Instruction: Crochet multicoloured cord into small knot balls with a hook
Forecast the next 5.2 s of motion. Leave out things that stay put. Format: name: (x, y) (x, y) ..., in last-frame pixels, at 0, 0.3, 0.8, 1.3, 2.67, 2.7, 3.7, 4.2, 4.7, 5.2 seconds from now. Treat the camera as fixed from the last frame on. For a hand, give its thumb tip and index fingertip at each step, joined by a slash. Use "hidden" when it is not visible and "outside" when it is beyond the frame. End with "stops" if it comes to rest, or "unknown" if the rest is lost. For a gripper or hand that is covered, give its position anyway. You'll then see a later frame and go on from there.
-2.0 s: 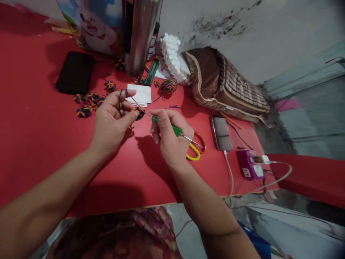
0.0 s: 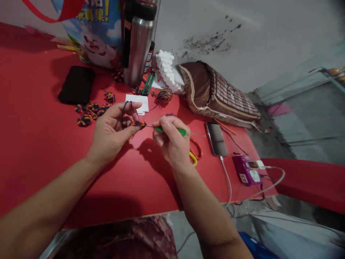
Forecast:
green-handled crochet hook: (172, 131) (171, 130) (170, 132) (170, 130) (168, 136) (168, 136) (162, 131) (161, 141) (153, 154) (146, 155)
left hand: (144, 128)/(141, 106) (145, 127)/(140, 105) (143, 123)/(137, 103) (142, 122)/(138, 105) (141, 120)/(139, 108) (141, 121)/(139, 108) (141, 121)/(136, 102) (142, 123)/(133, 99) (141, 126)/(132, 104) (145, 121)/(136, 102)
right hand: (162, 115)/(155, 126) (163, 114)/(155, 125) (160, 115)/(151, 124) (162, 114)/(153, 122) (155, 120)/(148, 127) (155, 120)/(148, 128) (152, 126)/(146, 124) (139, 137)/(133, 132) (138, 140)/(122, 133) (133, 138)/(128, 119)

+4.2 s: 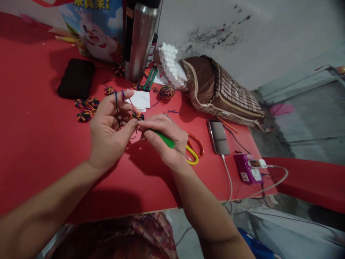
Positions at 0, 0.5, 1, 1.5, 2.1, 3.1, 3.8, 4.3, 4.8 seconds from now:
green-handled crochet hook: (163, 138) (155, 152) (148, 152) (159, 143) (168, 139) (176, 128) (174, 129) (172, 127) (170, 127)
multicoloured crocheted cord knot ball: (139, 117) (139, 118) (137, 121) (138, 119) (137, 119) (139, 133) (143, 129) (145, 125) (140, 124)
left hand: (144, 120)/(135, 94) (143, 122)/(134, 99) (148, 117)/(138, 97) (146, 118)/(140, 95) (139, 118)/(146, 105) (143, 131)/(155, 115) (151, 129)/(153, 109) (152, 123)/(149, 105) (147, 122)/(147, 103)
right hand: (141, 134)/(135, 129) (139, 137)/(123, 129) (135, 134)/(129, 115) (144, 131)/(136, 120) (151, 127)/(139, 123) (160, 110)/(150, 126) (168, 107)/(150, 127) (171, 107)/(147, 121) unknown

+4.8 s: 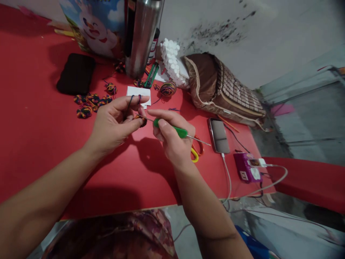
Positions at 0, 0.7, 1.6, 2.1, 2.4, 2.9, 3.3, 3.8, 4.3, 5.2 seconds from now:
green-handled crochet hook: (171, 124) (168, 124) (155, 131) (159, 127) (163, 125) (166, 124) (167, 125) (168, 130) (169, 133) (168, 119)
multicoloured crocheted cord knot ball: (141, 121) (138, 115) (138, 118) (136, 115) (134, 112) (132, 112) (131, 112) (126, 121) (127, 129) (137, 116)
left hand: (148, 118)/(148, 99) (147, 116)/(139, 91) (146, 113)/(136, 93) (146, 111)/(136, 90) (145, 109)/(135, 87) (144, 111)/(136, 87) (142, 115)/(138, 90) (134, 117)/(137, 98) (136, 123)/(139, 113) (145, 115)/(144, 97)

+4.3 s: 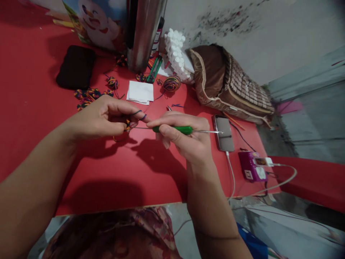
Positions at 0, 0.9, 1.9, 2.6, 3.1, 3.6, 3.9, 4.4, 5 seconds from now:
green-handled crochet hook: (174, 129) (173, 115) (168, 122) (174, 124) (175, 116) (175, 117) (174, 119) (175, 123) (172, 126)
multicoloured crocheted cord knot ball: (128, 124) (139, 111) (143, 113) (148, 115) (152, 116) (150, 116) (141, 117) (137, 119) (137, 116)
left hand: (139, 118)/(141, 108) (148, 110)/(147, 90) (161, 118)/(153, 93) (155, 109)/(149, 91) (153, 119)/(151, 98) (153, 115)/(150, 98) (153, 113)/(154, 102) (150, 117)/(157, 107) (148, 107)/(151, 100)
right hand: (155, 127)/(148, 125) (167, 104)/(155, 105) (148, 114)/(149, 108) (154, 115)/(154, 112) (155, 113)/(159, 110) (153, 116)/(156, 111) (151, 117)/(151, 112) (149, 114)/(149, 115) (154, 114)/(145, 112)

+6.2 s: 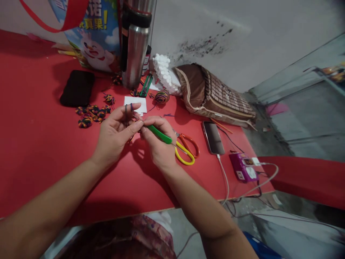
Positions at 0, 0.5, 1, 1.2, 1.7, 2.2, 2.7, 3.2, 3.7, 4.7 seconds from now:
green-handled crochet hook: (160, 135) (161, 142) (157, 135) (157, 134) (155, 134) (151, 136) (152, 134) (157, 130) (159, 131) (160, 130)
multicoloured crocheted cord knot ball: (139, 127) (137, 128) (135, 126) (134, 125) (137, 128) (138, 127) (135, 125) (131, 123) (125, 125) (130, 128)
left hand: (146, 121)/(139, 106) (148, 127)/(140, 105) (139, 120)/(135, 105) (139, 120)/(133, 102) (141, 122)/(136, 106) (141, 123)/(135, 105) (136, 119)/(131, 103) (134, 118)/(129, 101) (132, 122)/(133, 106) (138, 122)/(136, 106)
right hand: (140, 126)/(143, 124) (146, 131)/(137, 125) (142, 129)/(141, 125) (147, 129)/(140, 122) (146, 127)/(140, 121) (142, 129)/(136, 123) (144, 129)/(141, 119) (148, 127)/(145, 119) (150, 126)/(146, 120) (151, 124)/(147, 118)

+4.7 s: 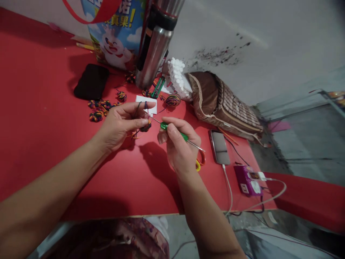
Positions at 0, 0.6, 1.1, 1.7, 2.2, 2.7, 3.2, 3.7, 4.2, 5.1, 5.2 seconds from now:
green-handled crochet hook: (175, 132) (172, 132) (167, 139) (171, 136) (174, 139) (175, 141) (177, 138) (178, 134) (179, 135) (175, 133) (175, 133)
multicoloured crocheted cord knot ball: (145, 126) (147, 126) (151, 127) (141, 122) (133, 124) (131, 127) (134, 128) (142, 129) (142, 129) (151, 131) (152, 132)
left hand: (154, 122)/(154, 105) (155, 121)/(151, 106) (156, 121)/(151, 107) (147, 117)/(147, 102) (139, 121)/(145, 108) (137, 123)/(146, 115) (140, 125)/(146, 114) (151, 125)/(152, 113) (151, 124)/(153, 114) (158, 127)/(156, 114) (159, 127)/(157, 113)
right hand: (168, 125)/(163, 119) (166, 125)/(160, 120) (157, 131)/(154, 121) (164, 129)/(159, 121) (165, 132)/(160, 124) (165, 135)/(159, 128) (168, 132)/(164, 127) (171, 127)/(167, 123) (170, 127)/(167, 124) (169, 128)/(164, 122) (167, 127)/(163, 121)

